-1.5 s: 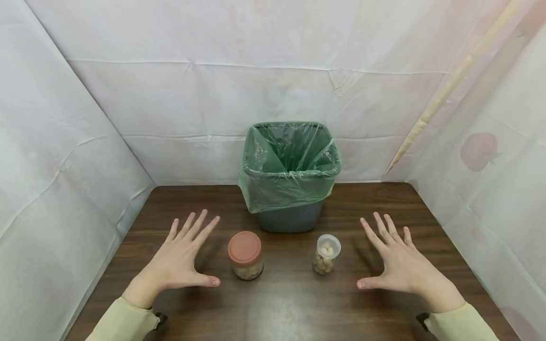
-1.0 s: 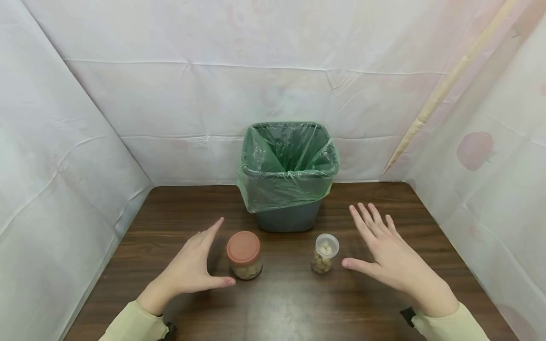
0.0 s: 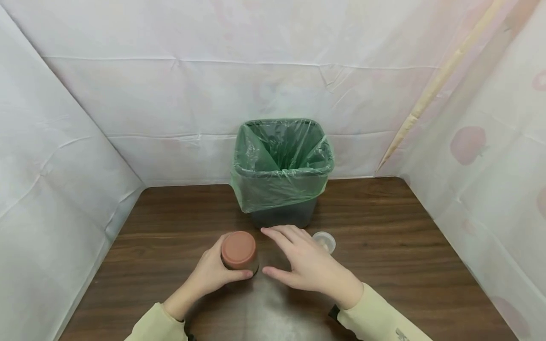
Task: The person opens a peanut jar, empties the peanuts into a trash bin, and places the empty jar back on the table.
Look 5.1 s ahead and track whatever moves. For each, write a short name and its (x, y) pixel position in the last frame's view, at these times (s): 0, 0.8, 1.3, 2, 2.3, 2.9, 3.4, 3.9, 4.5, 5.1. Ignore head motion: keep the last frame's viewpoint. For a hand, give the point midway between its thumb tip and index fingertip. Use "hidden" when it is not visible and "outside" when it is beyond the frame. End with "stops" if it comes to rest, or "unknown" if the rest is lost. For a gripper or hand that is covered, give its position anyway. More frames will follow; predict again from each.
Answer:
wide clear peanut jar: (241, 261) (245, 251) (247, 247) (248, 249) stops
reddish-brown jar lid: (239, 247) (250, 239) (261, 236) (263, 242) stops
left hand: (244, 255) (251, 247) (260, 242) (258, 246) (258, 248) (257, 249) (259, 252) (259, 257) (258, 254) (257, 250)
right hand: (261, 252) (257, 241) (256, 236) (253, 238) (253, 238) (253, 242) (254, 245) (251, 251) (252, 243) (261, 234)

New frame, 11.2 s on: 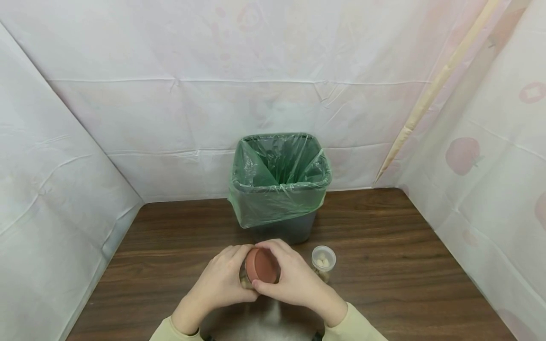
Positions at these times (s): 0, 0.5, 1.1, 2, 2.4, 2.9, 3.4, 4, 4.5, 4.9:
right hand: (253, 267) (252, 267) (256, 255) (260, 253) (258, 255) (257, 259) (255, 260) (253, 263) (252, 270) (253, 273)

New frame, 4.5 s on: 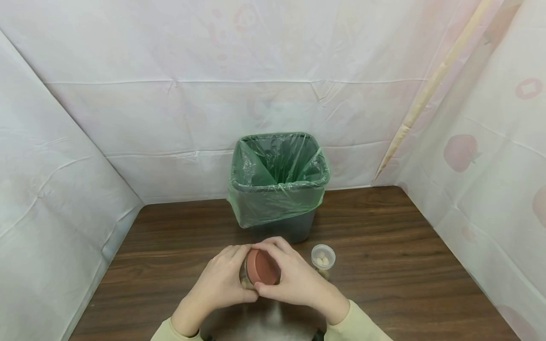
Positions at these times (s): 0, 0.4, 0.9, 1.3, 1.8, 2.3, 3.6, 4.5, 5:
wide clear peanut jar: (245, 272) (244, 272) (244, 272) (244, 273) (244, 271) (237, 260) (216, 243) stops
reddish-brown jar lid: (263, 267) (263, 268) (263, 270) (263, 269) (265, 268) (269, 263) (269, 283) (271, 278) (271, 276)
left hand: (255, 274) (255, 275) (255, 275) (255, 275) (254, 273) (243, 264) (219, 246) stops
right hand: (252, 269) (252, 273) (253, 275) (253, 274) (255, 272) (259, 266) (262, 287) (265, 281) (262, 279)

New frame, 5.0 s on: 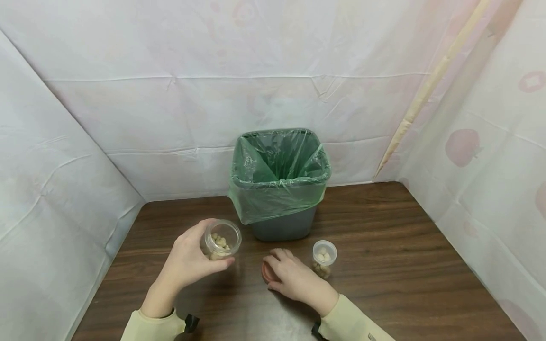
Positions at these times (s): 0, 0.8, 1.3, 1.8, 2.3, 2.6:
wide clear peanut jar: (220, 241) (220, 241) (221, 242) (205, 225) (206, 192) (211, 167)
left hand: (224, 245) (224, 244) (225, 245) (209, 226) (209, 195) (211, 169)
right hand: (264, 275) (265, 276) (273, 256) (332, 184) (328, 146) (322, 136)

